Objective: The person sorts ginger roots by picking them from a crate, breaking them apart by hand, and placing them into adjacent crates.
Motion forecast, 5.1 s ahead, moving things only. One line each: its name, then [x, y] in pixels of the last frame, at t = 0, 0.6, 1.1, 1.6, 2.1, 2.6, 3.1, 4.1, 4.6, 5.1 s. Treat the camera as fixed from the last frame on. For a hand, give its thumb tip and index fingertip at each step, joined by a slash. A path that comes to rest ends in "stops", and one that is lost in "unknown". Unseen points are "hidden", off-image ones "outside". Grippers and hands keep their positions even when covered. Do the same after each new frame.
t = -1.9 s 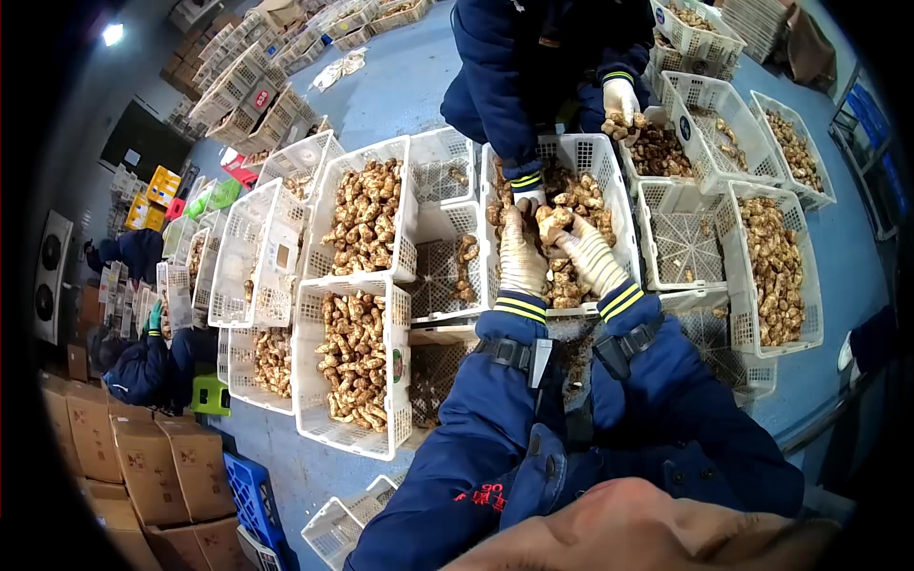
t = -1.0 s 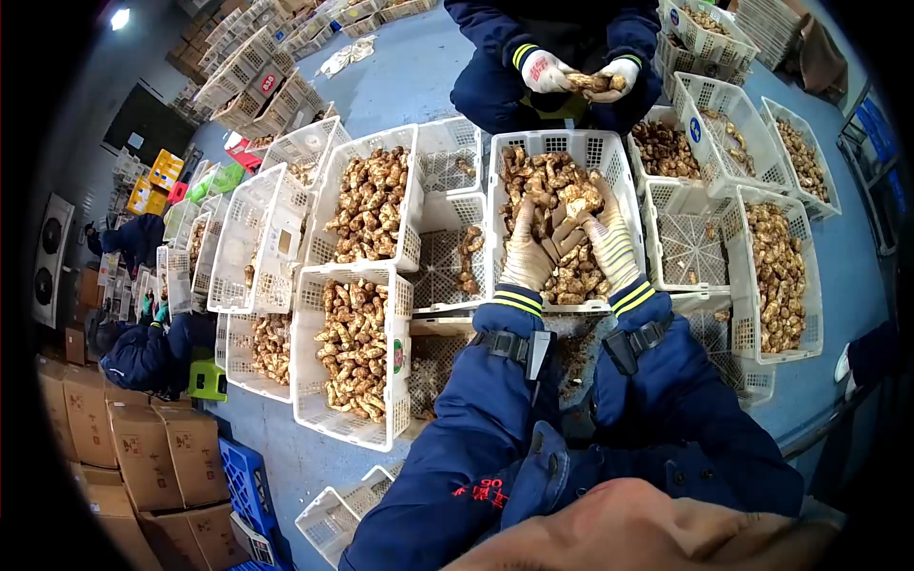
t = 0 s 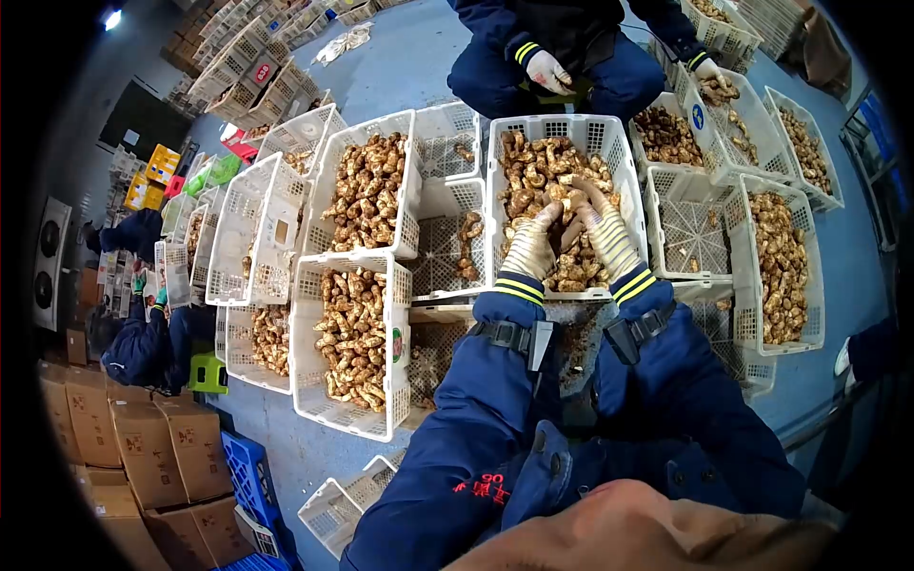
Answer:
pale knobby ginger root: [570, 198] [682, 263] hidden hidden hidden hidden hidden hidden hidden hidden
left hand: [554, 202]/[562, 200] [568, 211]/[563, 203] [588, 221]/[586, 221] [594, 239]/[581, 233] [590, 229]/[572, 222] [590, 229]/[571, 213] [582, 228]/[559, 201] [551, 208]/[573, 198] [585, 254]/[577, 217] [553, 228]/[553, 199]
right hand: [574, 202]/[573, 183] [689, 254]/[684, 260] [689, 241]/[689, 222] [596, 208]/[581, 192] [609, 201]/[580, 197] [598, 210]/[575, 195] [597, 212]/[581, 203] [607, 210]/[599, 193] [589, 237]/[587, 222] [565, 248]/[576, 216]

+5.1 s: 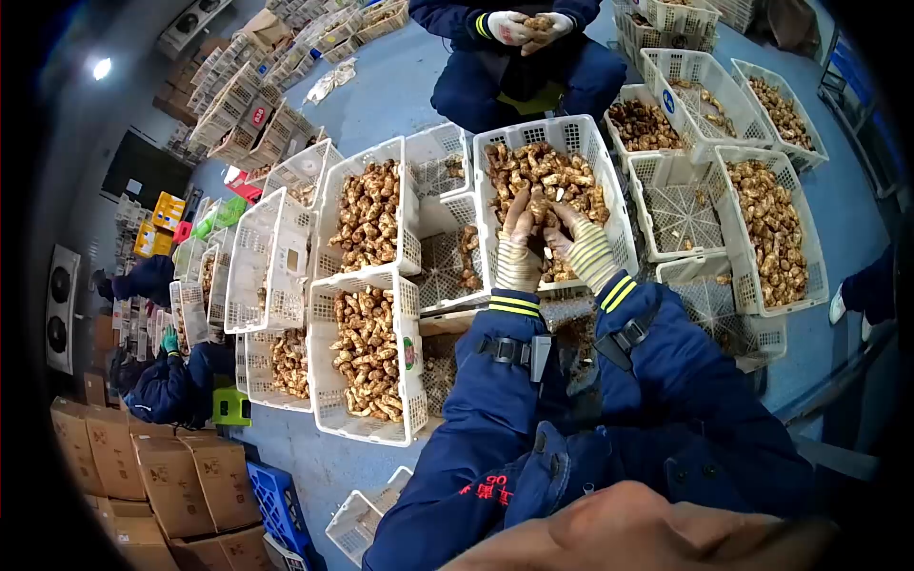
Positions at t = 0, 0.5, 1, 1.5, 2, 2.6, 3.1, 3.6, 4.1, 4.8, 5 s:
brown ginger root: [538, 206] [567, 200] [563, 198] [549, 198] [532, 206] [529, 206] [547, 212] [530, 212] [576, 192] [541, 210] [544, 201]
left hand: [524, 213]/[525, 191] [517, 209]/[527, 197] [529, 204]/[546, 200] [517, 214]/[518, 206] [508, 205]/[517, 200] [507, 203]/[519, 197] [473, 219]/[499, 205] [482, 204]/[520, 187] [494, 209]/[520, 204] stops
right hand: [543, 234]/[550, 205] [589, 201]/[565, 189] [580, 193]/[553, 200] [546, 203]/[560, 189] [531, 216]/[534, 199] [538, 216]/[536, 199] [544, 208]/[540, 199] [528, 223]/[530, 194] [576, 193]/[565, 170] [540, 228]/[543, 194] [549, 199]/[543, 200]

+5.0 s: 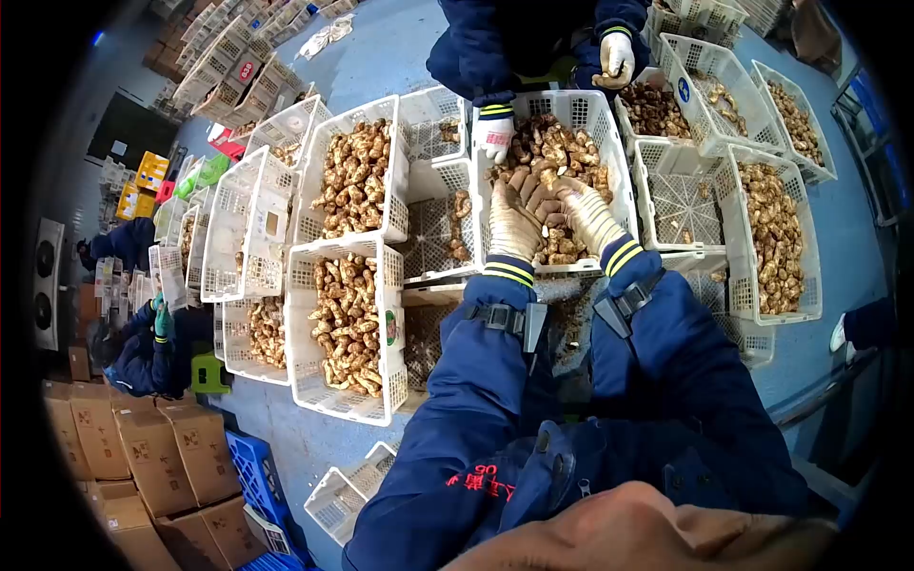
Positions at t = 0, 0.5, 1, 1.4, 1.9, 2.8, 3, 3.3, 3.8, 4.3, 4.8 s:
brown ginger root: [551, 180] [554, 180] [545, 182] [537, 181] [533, 174] [538, 176] [538, 176] [539, 186] [529, 192] stops
left hand: [497, 181]/[525, 174] [512, 179]/[537, 181] [511, 174]/[520, 167] [511, 174]/[518, 166] [510, 171]/[515, 164] [518, 175]/[523, 164] [512, 177]/[514, 166] [521, 183]/[532, 180] [497, 178]/[513, 172] [484, 182]/[518, 172] [479, 181]/[512, 172]
right hand: [558, 179]/[549, 178] [569, 171]/[546, 176] [541, 194]/[549, 179] [544, 182]/[550, 178] [542, 190]/[555, 177] [560, 170]/[543, 198] [551, 176]/[540, 195] [549, 182]/[544, 180] [534, 209]/[538, 178] [570, 192]/[555, 162] [568, 194]/[553, 167]

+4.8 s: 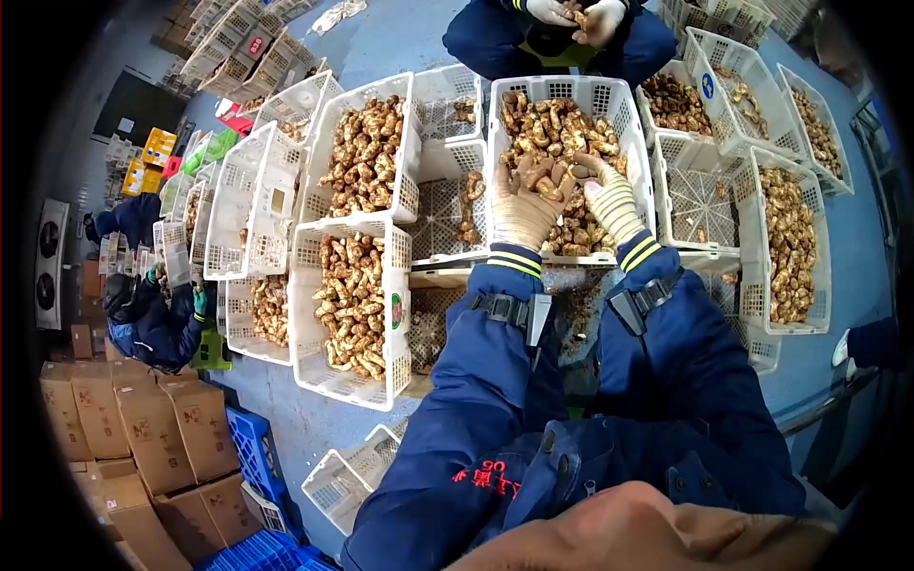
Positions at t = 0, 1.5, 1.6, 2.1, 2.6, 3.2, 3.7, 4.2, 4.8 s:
brown ginger root: [547, 187] [532, 185] [536, 187] [560, 180] [562, 178] [523, 168] [469, 185] hidden hidden
left hand: [496, 165]/[532, 158] [508, 165]/[539, 167] [519, 166]/[547, 171] [516, 160]/[532, 166] [540, 162]/[541, 163] [499, 166]/[509, 168] [448, 187]/[456, 185] [547, 175]/[554, 168] [521, 166]/[514, 157]
right hand: [588, 184]/[574, 156] [562, 188]/[556, 162] [558, 189]/[554, 160] [564, 193]/[563, 170] [562, 202]/[562, 153] [593, 160]/[595, 140] [570, 194]/[571, 186] [543, 213]/[541, 203] [553, 187]/[545, 156]

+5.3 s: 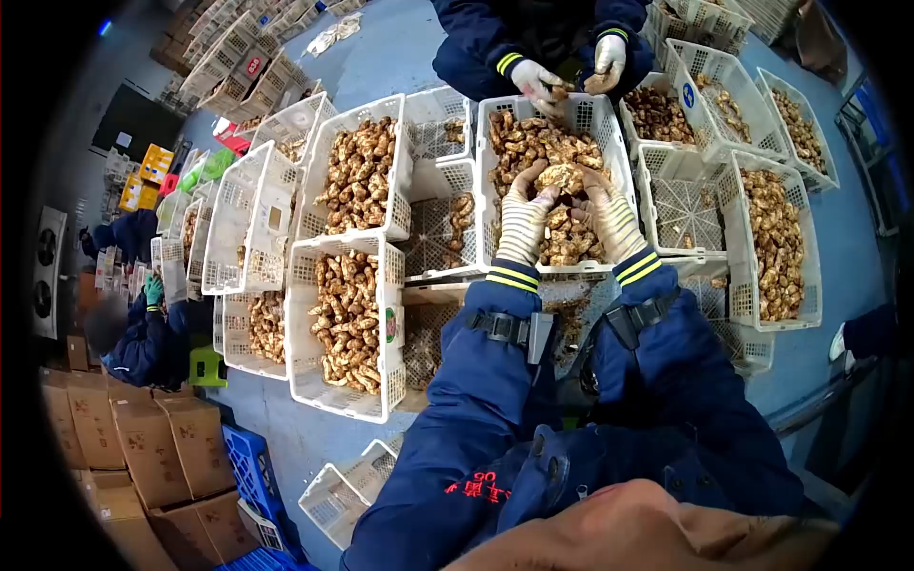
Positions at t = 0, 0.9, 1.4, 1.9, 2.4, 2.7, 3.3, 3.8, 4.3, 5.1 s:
large tan ginger root: [561, 178] [546, 183] [544, 182] [544, 186] [540, 184] [541, 184] [544, 176] [564, 185] [575, 183] hidden
left hand: [556, 187]/[543, 164] [515, 178]/[523, 174] [551, 194]/[530, 160] [550, 197]/[528, 162] [544, 194]/[523, 176] [549, 200]/[527, 186] [538, 187]/[550, 193] [570, 203]/[550, 195] [571, 197]/[578, 213] [572, 215]/[570, 211]
right hand: [589, 178]/[577, 168] [569, 185]/[563, 154] [564, 196]/[549, 171] [569, 174]/[552, 168] [554, 183]/[552, 162] [550, 187]/[551, 161] [574, 173]/[549, 164] [581, 177]/[574, 165] [591, 188]/[571, 184] [748, 256]/[744, 254]

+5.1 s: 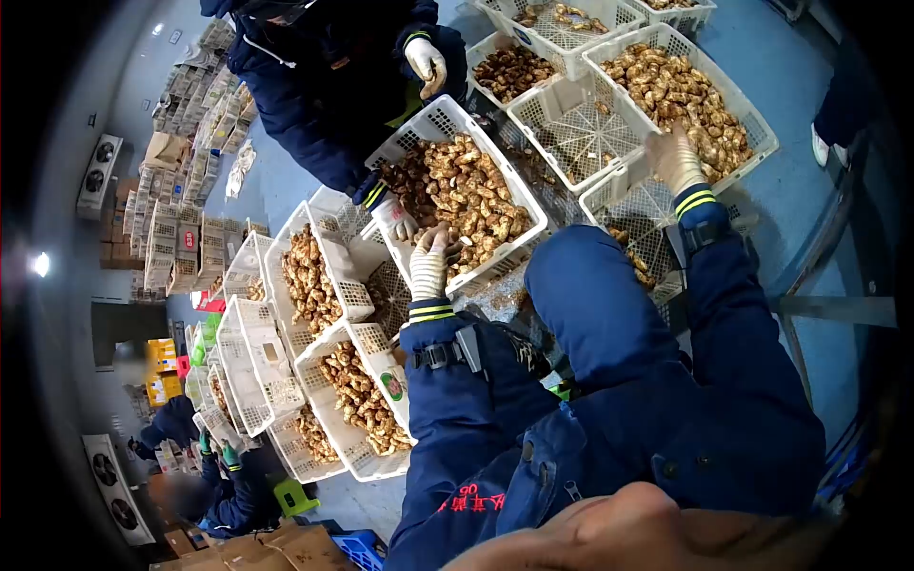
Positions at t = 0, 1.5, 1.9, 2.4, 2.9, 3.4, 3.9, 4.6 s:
tan ginger root: hidden [414, 219] [393, 229] [409, 242] [407, 240] [386, 264] [391, 267] [392, 259]
left hand: [440, 229]/[444, 224] [361, 268]/[356, 267] [369, 259]/[368, 257] [353, 273]/[361, 263] [354, 281]/[359, 268] [347, 290]/[360, 278] [371, 282]/[369, 270] [370, 277]/[374, 265]
right hand: [643, 140]/[645, 138] [414, 227]/[414, 216] [387, 231]/[387, 232] [414, 241]/[408, 225] [414, 238]/[409, 230] [402, 240]/[397, 231] [396, 254]/[389, 243] [394, 260]/[389, 244]

